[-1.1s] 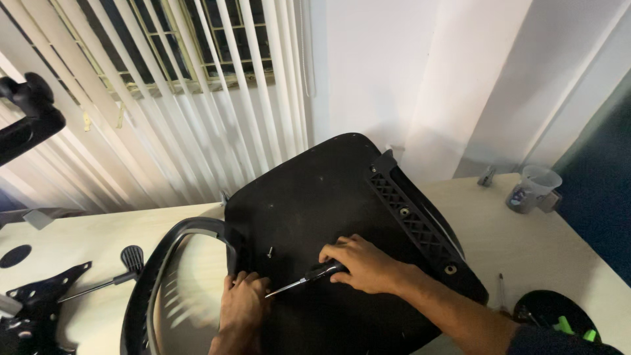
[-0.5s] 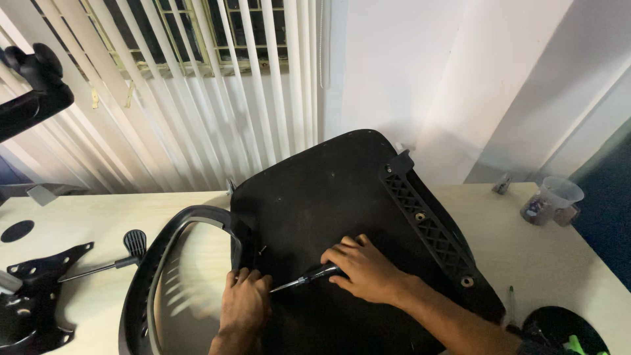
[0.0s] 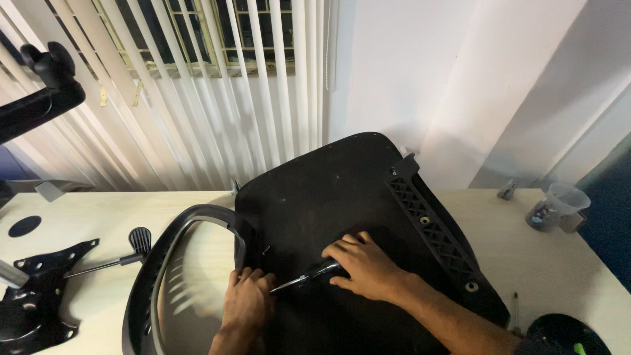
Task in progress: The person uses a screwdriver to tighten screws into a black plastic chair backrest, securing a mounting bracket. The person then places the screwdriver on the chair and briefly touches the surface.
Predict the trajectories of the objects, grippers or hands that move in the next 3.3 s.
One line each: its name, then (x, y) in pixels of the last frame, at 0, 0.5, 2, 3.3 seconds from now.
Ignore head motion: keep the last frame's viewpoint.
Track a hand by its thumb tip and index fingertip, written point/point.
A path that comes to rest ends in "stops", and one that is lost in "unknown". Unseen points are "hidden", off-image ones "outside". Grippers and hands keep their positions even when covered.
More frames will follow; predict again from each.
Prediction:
black-handled screwdriver: (310, 276) (325, 276) stops
left hand: (269, 293)/(271, 280) (281, 266)/(287, 213) (279, 212)/(285, 147) (333, 195)/(344, 137)
right hand: (332, 283)/(327, 260) (355, 247)/(355, 208) (410, 213)/(419, 157) (416, 208)/(427, 156)

